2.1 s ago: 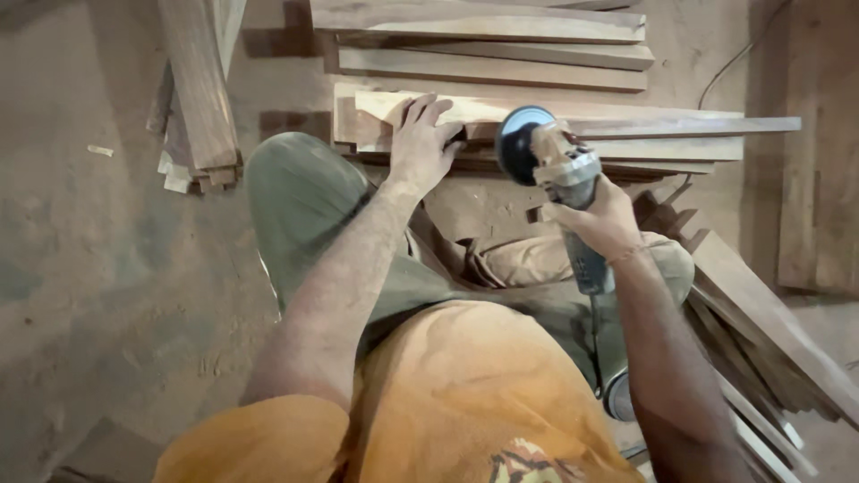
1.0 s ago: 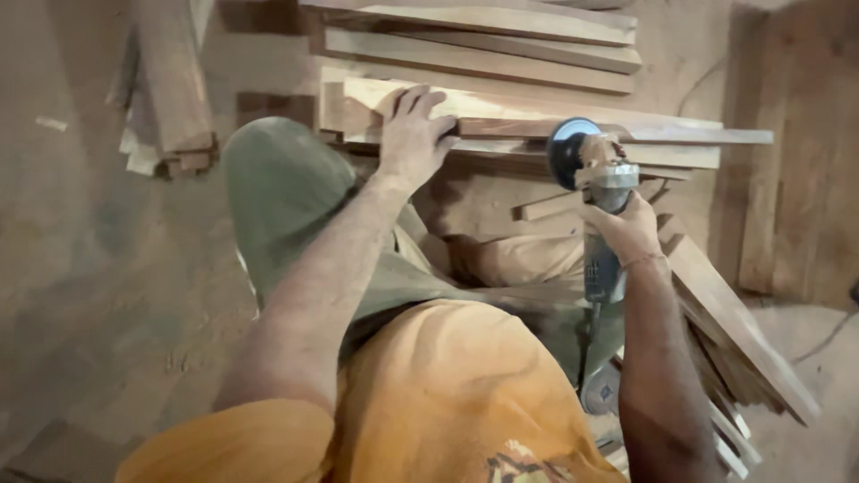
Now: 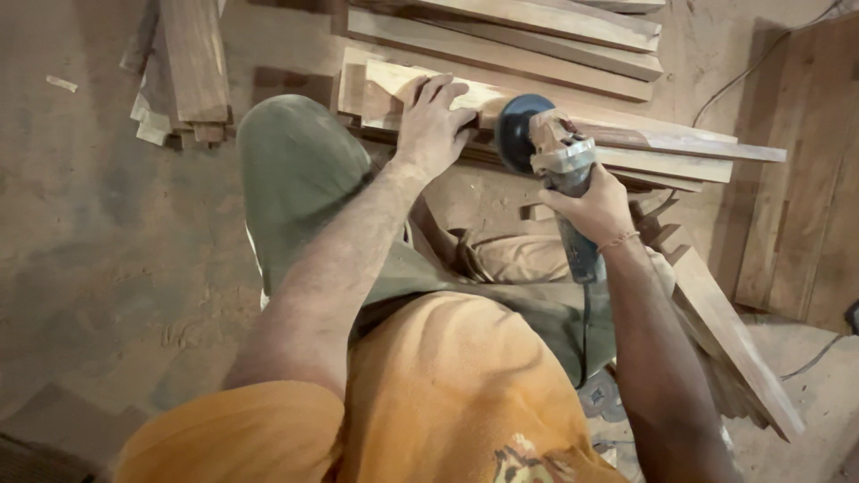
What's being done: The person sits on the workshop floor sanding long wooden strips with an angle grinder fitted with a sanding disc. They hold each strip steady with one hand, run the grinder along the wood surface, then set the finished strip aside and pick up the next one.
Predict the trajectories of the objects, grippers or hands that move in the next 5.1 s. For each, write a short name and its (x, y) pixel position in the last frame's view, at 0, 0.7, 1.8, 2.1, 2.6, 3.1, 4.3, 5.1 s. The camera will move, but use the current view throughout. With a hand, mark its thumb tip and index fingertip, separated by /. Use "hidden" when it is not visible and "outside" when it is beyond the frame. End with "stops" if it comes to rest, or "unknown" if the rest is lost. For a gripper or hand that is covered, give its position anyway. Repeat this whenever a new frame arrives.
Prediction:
angle grinder with sanding disc: (564, 168) (577, 175) (640, 193) (633, 193) (596, 187) (683, 204) (614, 188) (572, 181)
long reddish-brown wooden strip: (591, 136) (593, 135) (593, 135) (592, 135) (607, 137) (603, 136) (552, 128) (561, 129)
left hand: (464, 133)/(473, 117) (468, 136)/(472, 117) (466, 135)/(469, 118) (472, 138)/(472, 111) (465, 140)/(469, 116) (466, 139)/(469, 115) (402, 128)/(402, 106) (406, 122)/(404, 100)
right hand: (544, 195)/(569, 170) (555, 202)/(572, 185) (615, 207)/(633, 195) (608, 209)/(619, 197) (579, 216)/(605, 184) (661, 207)/(670, 198) (596, 208)/(621, 186) (557, 207)/(585, 177)

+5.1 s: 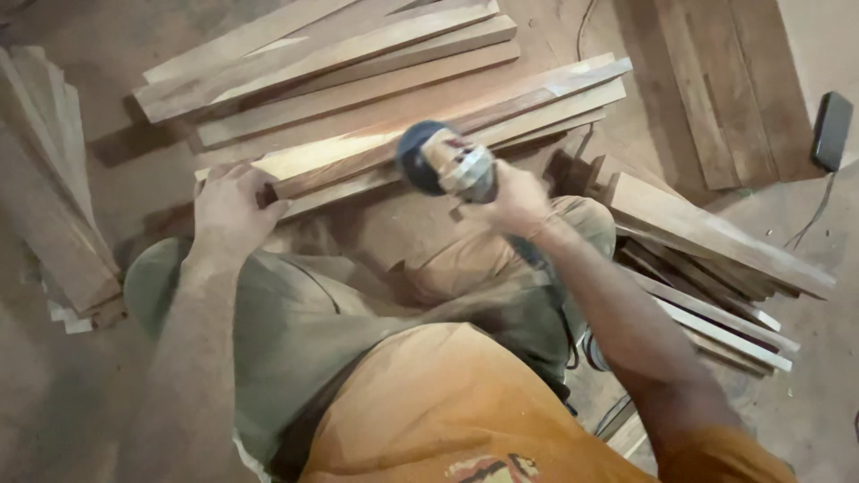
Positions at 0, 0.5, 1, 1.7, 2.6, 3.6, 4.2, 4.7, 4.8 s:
angle grinder with sanding disc: (468, 176) (601, 135) (561, 155) (419, 189) (561, 152) (573, 144) (582, 141) (621, 158) (611, 157)
long reddish-brown wooden strip: (432, 136) (433, 132) (428, 132) (369, 153) (369, 154) (369, 157) (365, 160) (375, 155) (377, 150)
left hand: (285, 204)/(273, 186) (285, 208)/(269, 185) (330, 184)/(313, 158) (301, 194)/(284, 173) (304, 197)/(288, 173) (324, 188)/(307, 168) (322, 190)/(306, 170) (320, 192)/(301, 170) (309, 194)/(290, 170)
right hand: (465, 208)/(480, 165) (577, 151)/(593, 141) (548, 186)/(562, 162) (418, 223)/(439, 181) (540, 173)/(553, 156) (555, 164)/(567, 150) (567, 161)/(580, 142) (601, 172)/(605, 160) (592, 168)/(594, 159)

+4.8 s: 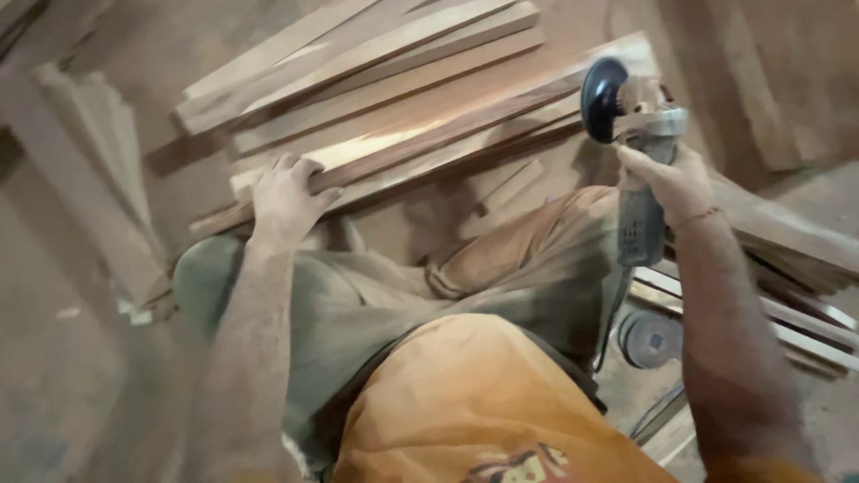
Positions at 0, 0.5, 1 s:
angle grinder with sanding disc: (644, 141) (465, 184) (519, 160)
long reddish-brown wooden strip: (400, 148) (386, 156) (386, 158)
left hand: (337, 194)/(318, 171) (309, 205)/(295, 186) (312, 206)/(295, 186)
right hand: (623, 154)/(626, 144) (457, 217)/(484, 182) (506, 191)/(526, 156)

